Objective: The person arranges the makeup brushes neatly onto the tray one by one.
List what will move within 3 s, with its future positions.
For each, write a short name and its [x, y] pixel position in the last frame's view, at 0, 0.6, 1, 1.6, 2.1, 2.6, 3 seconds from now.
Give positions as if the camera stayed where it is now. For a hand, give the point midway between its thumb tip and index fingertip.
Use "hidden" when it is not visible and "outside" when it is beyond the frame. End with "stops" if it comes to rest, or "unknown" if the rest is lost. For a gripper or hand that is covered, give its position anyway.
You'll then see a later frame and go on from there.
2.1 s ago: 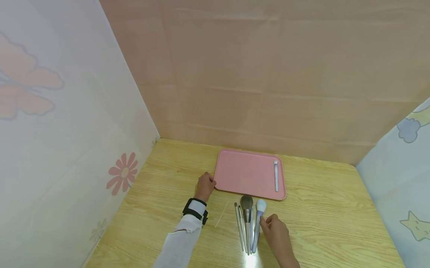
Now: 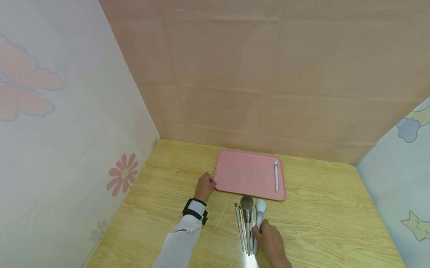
large white and lavender makeup brush: [259, 226] [260, 225] [263, 222] [263, 217] [264, 211] [264, 207] [264, 206]
right hand: [262, 234] [265, 233] [266, 230] [267, 225] [268, 218] [268, 215] [268, 212]

